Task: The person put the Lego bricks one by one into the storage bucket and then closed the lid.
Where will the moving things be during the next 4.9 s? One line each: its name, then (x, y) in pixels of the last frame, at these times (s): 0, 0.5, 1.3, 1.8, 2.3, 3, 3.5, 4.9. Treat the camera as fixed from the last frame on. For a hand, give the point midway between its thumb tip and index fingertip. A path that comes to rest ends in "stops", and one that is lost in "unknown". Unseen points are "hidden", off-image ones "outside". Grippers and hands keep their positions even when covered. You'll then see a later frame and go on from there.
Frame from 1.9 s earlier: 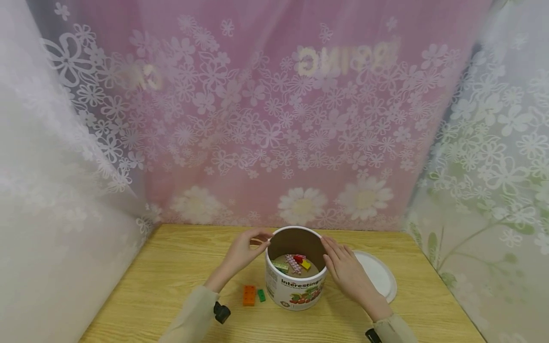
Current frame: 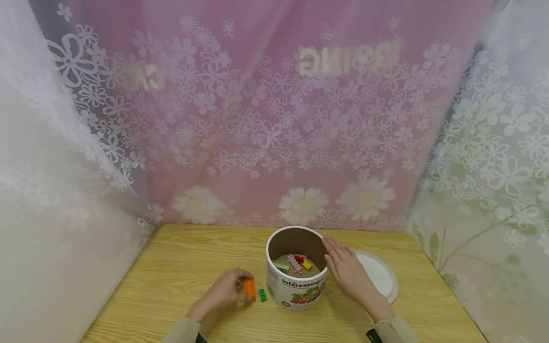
orange Lego brick: (249, 288) (248, 270) (251, 243) (271, 238) (289, 242) (293, 248) (306, 275) (306, 275)
left hand: (259, 289) (258, 269) (262, 242) (281, 239) (297, 243) (301, 248) (299, 239) (266, 261)

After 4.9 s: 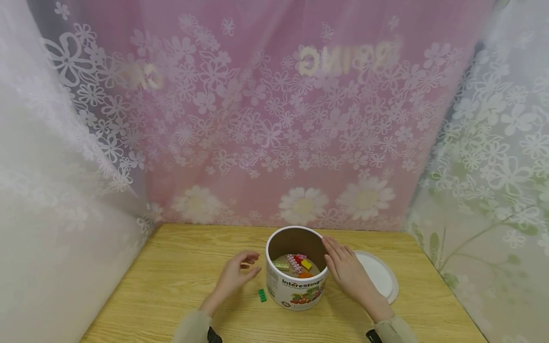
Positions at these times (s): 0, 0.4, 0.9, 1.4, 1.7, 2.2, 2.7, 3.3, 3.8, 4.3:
small green Lego brick: (262, 295) (262, 295) (263, 296) (257, 279) (253, 264) (258, 245) (275, 241) (287, 243) (293, 248) hidden
left hand: (266, 261) (269, 286) (272, 298) (265, 280) (263, 264) (268, 246) (284, 240) (296, 243) (302, 249) (301, 247)

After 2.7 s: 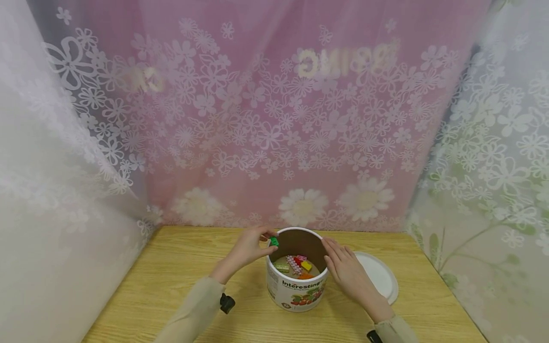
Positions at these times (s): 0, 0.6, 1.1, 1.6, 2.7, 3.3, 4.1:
small green Lego brick: (274, 242) (287, 244) (293, 249) hidden hidden hidden hidden
left hand: (283, 242) (296, 244) (302, 250) (301, 248) (299, 243) (313, 247) (348, 254)
right hand: (329, 249) (329, 250) (329, 249) (329, 250) (329, 249) (345, 250) (386, 259)

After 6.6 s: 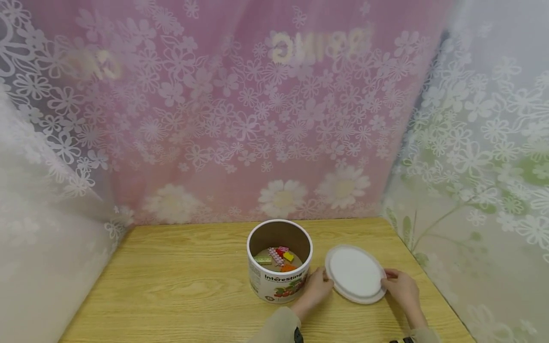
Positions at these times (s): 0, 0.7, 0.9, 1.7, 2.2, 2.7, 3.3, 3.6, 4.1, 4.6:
round white bucket lid: (356, 273) (368, 258) (371, 255) (354, 239) (323, 231) (295, 231) (277, 233) (275, 233) (274, 227) (275, 218)
left hand: (335, 275) (343, 256) (345, 253) (328, 236) (296, 226) (267, 225) (251, 226) (247, 227) (244, 221) (244, 217)
right hand: (389, 274) (404, 258) (408, 255) (391, 241) (359, 234) (331, 231) (315, 232) (315, 231) (315, 228) (318, 219)

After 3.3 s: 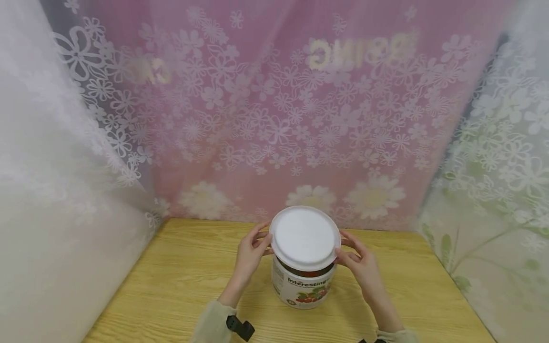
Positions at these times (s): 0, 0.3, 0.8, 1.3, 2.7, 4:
round white bucket lid: (305, 237) (302, 237) (301, 231) (304, 221) (307, 244) (304, 252)
left hand: (278, 228) (274, 228) (271, 222) (272, 218) (281, 231) (280, 239)
right hand: (343, 240) (343, 239) (344, 236) (347, 226) (343, 235) (340, 246)

